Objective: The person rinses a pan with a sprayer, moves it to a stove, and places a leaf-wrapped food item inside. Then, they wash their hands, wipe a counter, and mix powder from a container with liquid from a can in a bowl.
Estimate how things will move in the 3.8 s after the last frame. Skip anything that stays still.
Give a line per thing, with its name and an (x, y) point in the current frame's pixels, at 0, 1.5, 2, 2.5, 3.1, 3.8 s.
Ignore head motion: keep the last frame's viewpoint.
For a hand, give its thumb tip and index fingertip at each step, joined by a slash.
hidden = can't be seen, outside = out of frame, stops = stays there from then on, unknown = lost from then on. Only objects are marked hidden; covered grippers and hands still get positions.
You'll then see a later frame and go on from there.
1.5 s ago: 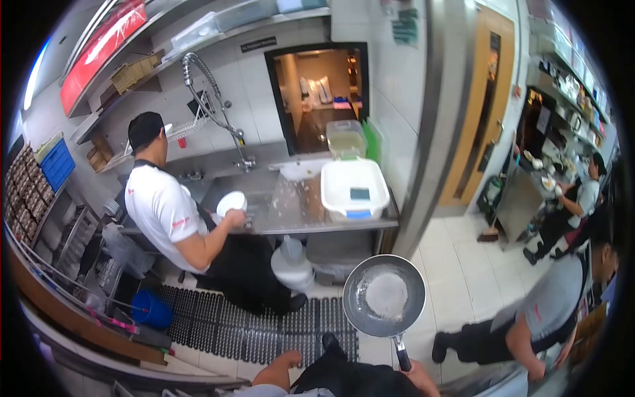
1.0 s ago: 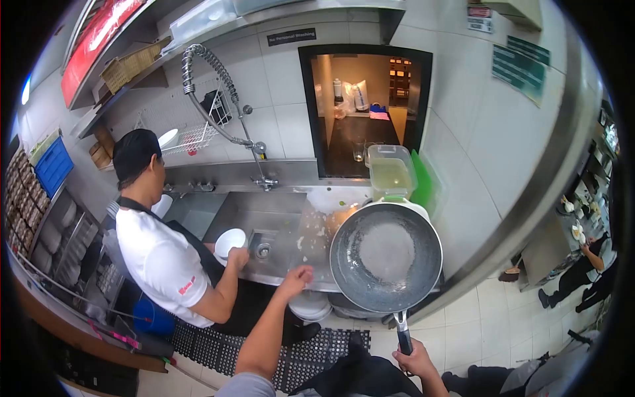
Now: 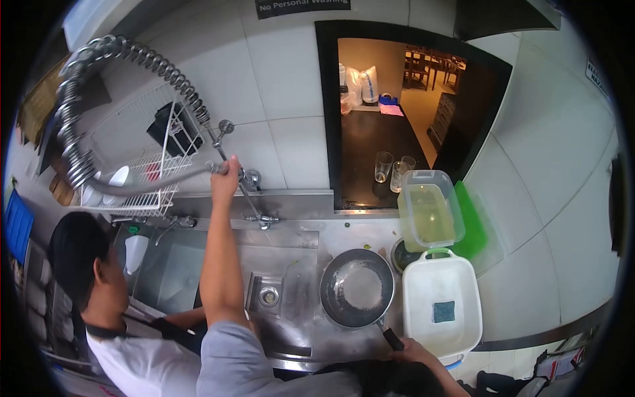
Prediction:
gray frying pan with black handle: (357, 288) (355, 275) (353, 275) (356, 277) (356, 281) (346, 288)
metal sprayer head with flexible hose: (238, 174) (276, 298) (276, 298) (276, 298) (273, 289) (341, 306)
left hand: (236, 156)/(238, 168) (248, 237)/(245, 228) (244, 243)/(242, 242) (268, 319)/(274, 328) (233, 283)/(235, 263) (321, 269)/(315, 281)
right hand: (390, 357)/(394, 354) (377, 339)/(381, 337) (376, 338)/(380, 337) (377, 344)/(380, 343) (371, 348)/(375, 344) (363, 353)/(368, 355)

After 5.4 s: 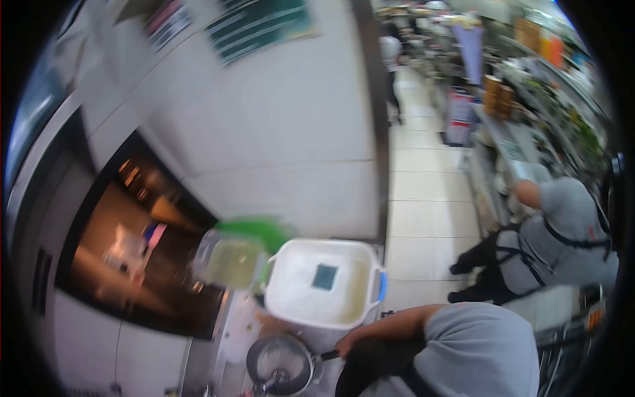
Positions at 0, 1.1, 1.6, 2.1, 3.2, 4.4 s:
metal sprayer head with flexible hose: (275, 379) (263, 384) (261, 381) (269, 379) (264, 377) (251, 382)
left hand: (249, 392)/outside (246, 392)/(252, 396) (241, 395)/(243, 392) (245, 393)/(248, 391) (244, 391)/(247, 388) (242, 388)/(244, 384)

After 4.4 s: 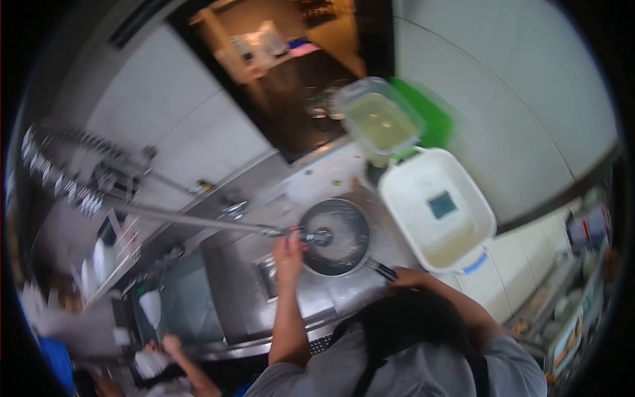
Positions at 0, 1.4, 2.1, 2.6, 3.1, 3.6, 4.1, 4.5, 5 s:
right hand: (391, 287)/(395, 287) (390, 287)/(394, 287) (389, 288)/(394, 286) (390, 288)/(394, 286) (390, 286)/(393, 287) (390, 286)/(394, 285) (389, 288)/(392, 286) (389, 287)/(393, 286) (440, 291)/(447, 242)

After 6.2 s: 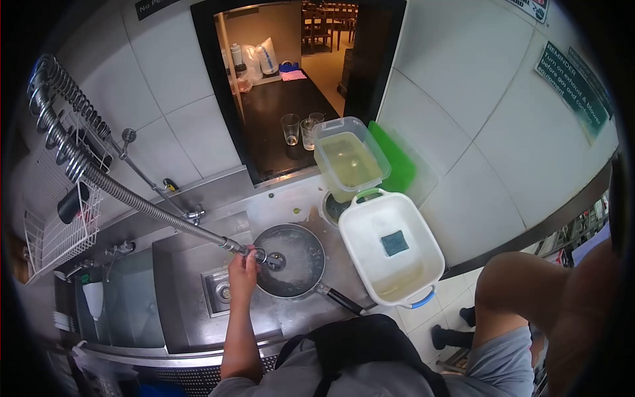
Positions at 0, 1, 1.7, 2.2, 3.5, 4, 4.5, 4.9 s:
metal sprayer head with flexible hose: (269, 259) (277, 274) (300, 281) (285, 275) (256, 266) (245, 263) stops
left hand: (253, 253)/(254, 251) (240, 266)/(243, 261) (255, 270)/(258, 263) (252, 260)/(256, 257) (246, 254)/(248, 251) (234, 253)/(236, 250) (239, 253)/(242, 250) (239, 257)/(241, 250)

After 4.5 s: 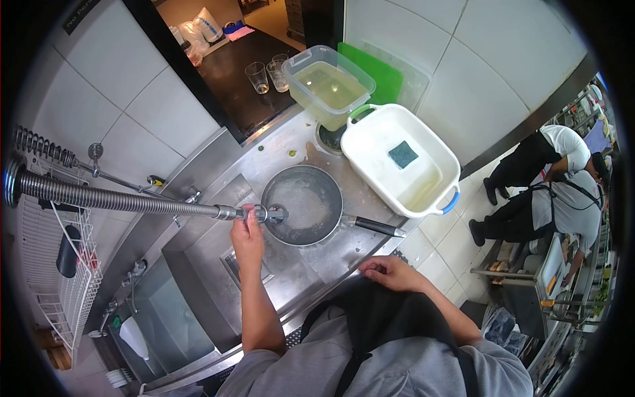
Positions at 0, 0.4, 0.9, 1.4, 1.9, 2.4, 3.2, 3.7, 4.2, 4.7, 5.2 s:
gray frying pan with black handle: (303, 205) (303, 205) (303, 205) (301, 206) (302, 209) (302, 207) (317, 198) (444, 220) (513, 285) (537, 329) (549, 365)
metal sprayer head with flexible hose: (270, 213) (269, 216) (232, 248) (232, 248) (232, 248) (232, 248) (232, 248) (232, 248) hidden hidden hidden
left hand: (252, 212)/(254, 208) (253, 217)/(252, 209) (189, 231)/(191, 230) (176, 225)/(176, 224) (176, 224)/(178, 225) (165, 214)/(172, 213) (281, 300)/(284, 308) (348, 281)/(342, 289) (438, 294)/(429, 296) (494, 298)/(489, 297) (534, 305)/(530, 303)
right hand: (368, 274)/(362, 270) (367, 274)/(362, 270) (361, 267)/(356, 264) (367, 225)/(365, 215) (350, 253)/(349, 254) (343, 260)/(351, 259) (391, 287)/(399, 283) (473, 337)/(477, 339) (500, 365)/(499, 369) (526, 359)/(523, 362) (548, 367)/(545, 370)

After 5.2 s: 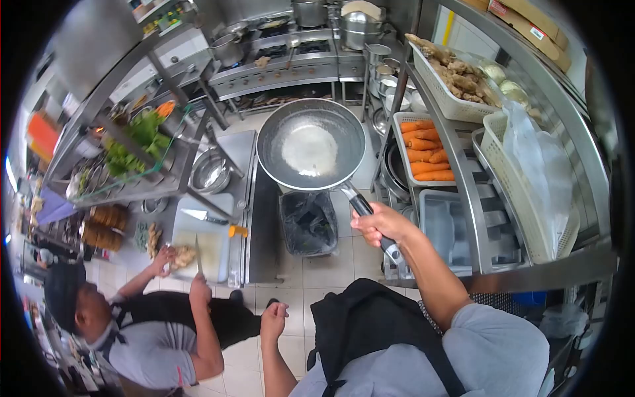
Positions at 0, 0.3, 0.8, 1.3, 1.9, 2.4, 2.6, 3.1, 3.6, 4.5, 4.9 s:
gray frying pan with black handle: (311, 145) (322, 102) (331, 78) (326, 59) (318, 46) (316, 43) stops
long metal ladle with wooden grip: (294, 45) (294, 45) (294, 45) (294, 45) (294, 45) (294, 45) (294, 45) (290, 43) (276, 49) stops
left hand: (283, 306)/(286, 310) (286, 261)/(287, 265) (295, 237)/(295, 242) (293, 175)/(292, 178) (291, 122)/(289, 124) (281, 79)/(280, 82) (285, 65)/(281, 66) (286, 57)/(285, 60) (273, 65)/(273, 67) (171, 25)/(171, 22) (160, 32)/(158, 28)
right hand: (352, 224)/(361, 220) (342, 151)/(349, 150) (340, 101)/(346, 102) (335, 69)/(339, 70) (325, 51)/(328, 51) (314, 49)/(317, 49) (311, 47)/(314, 47) (309, 46)/(312, 47) (307, 46)/(310, 47) (299, 80)/(299, 86) (289, 76)/(288, 78)

